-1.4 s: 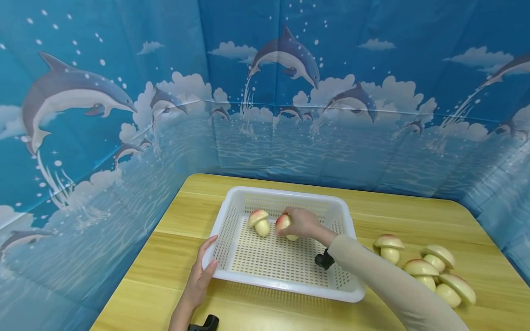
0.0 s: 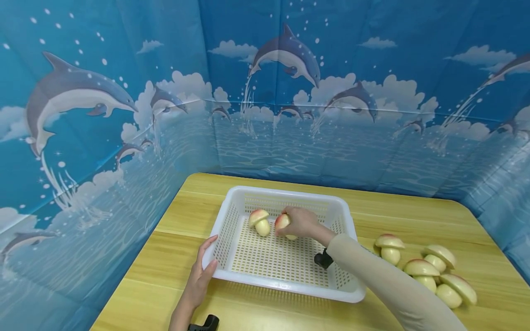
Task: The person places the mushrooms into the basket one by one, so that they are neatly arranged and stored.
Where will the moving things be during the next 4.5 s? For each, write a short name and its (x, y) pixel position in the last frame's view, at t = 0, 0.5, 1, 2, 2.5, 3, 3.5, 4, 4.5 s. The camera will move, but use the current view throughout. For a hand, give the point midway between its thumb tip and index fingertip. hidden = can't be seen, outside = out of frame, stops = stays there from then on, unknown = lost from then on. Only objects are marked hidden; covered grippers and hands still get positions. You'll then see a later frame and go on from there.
right hand: (287, 225) (287, 223) (290, 221) (318, 198) (350, 191) (376, 203) (389, 220) (392, 230) (390, 236)

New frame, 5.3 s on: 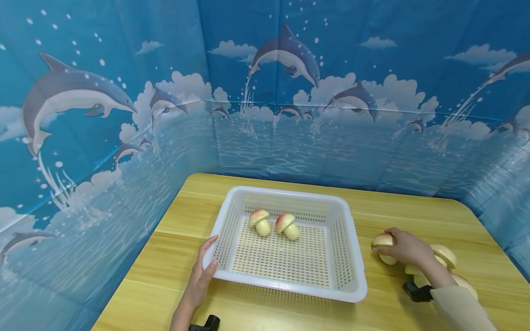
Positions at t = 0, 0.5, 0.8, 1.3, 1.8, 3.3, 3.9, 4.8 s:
red-tipped yellow toy mushroom: (386, 248) (386, 249) (386, 249) (385, 248) (386, 246) (387, 233) (384, 226) (376, 214)
right hand: (389, 240) (390, 238) (390, 239) (390, 239) (391, 237) (390, 225) (386, 218) (379, 207)

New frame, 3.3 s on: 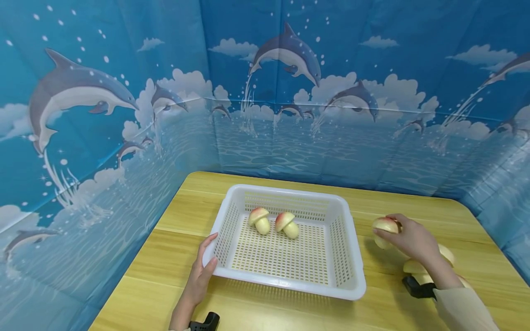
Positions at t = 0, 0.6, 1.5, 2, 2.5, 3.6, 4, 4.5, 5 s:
red-tipped yellow toy mushroom: (385, 232) (382, 225) (375, 213) (369, 208) (362, 205) (339, 206) (332, 205) (325, 210) (319, 215)
right hand: (389, 224) (385, 217) (378, 206) (374, 203) (365, 201) (341, 204) (334, 204) (329, 207) (321, 213)

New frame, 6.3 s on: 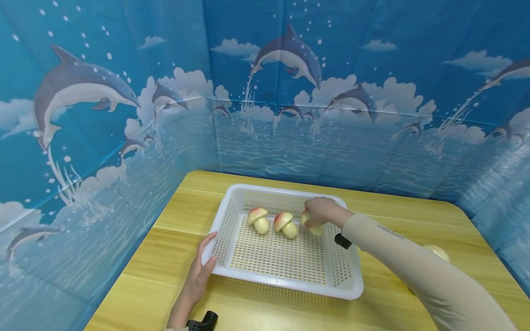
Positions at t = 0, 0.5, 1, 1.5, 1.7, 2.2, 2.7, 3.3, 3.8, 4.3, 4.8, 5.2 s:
right hand: (314, 221) (312, 224) (313, 225) (312, 227) (312, 227) (312, 227) (312, 227) (312, 224) (313, 223) (313, 214) (331, 210) (364, 212)

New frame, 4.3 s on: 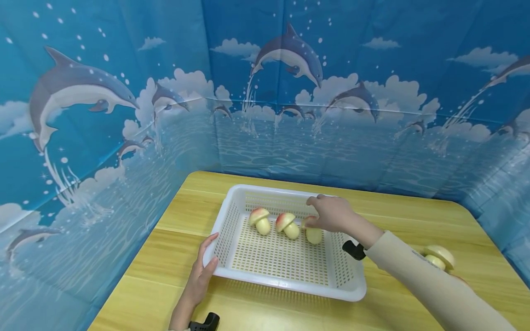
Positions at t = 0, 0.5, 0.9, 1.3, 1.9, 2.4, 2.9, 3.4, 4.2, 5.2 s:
red-tipped yellow toy mushroom: hidden hidden (421, 276) (421, 276) (421, 276) (421, 276) (421, 276) (421, 275) (416, 278) (410, 279)
right hand: (315, 215) (333, 210) (367, 212) (389, 225) (414, 241) (428, 250) (426, 263) (424, 266) (418, 268) (411, 268)

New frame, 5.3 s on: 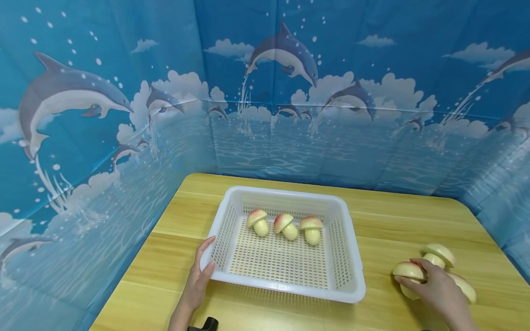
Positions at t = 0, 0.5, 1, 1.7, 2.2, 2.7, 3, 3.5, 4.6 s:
red-tipped yellow toy mushroom: (409, 279) (407, 277) (407, 273) (403, 261) (398, 255) (386, 244) (379, 240) (371, 239) (338, 236)
right hand: (411, 268) (409, 266) (409, 263) (405, 254) (399, 250) (387, 240) (381, 236) (372, 236) (339, 235)

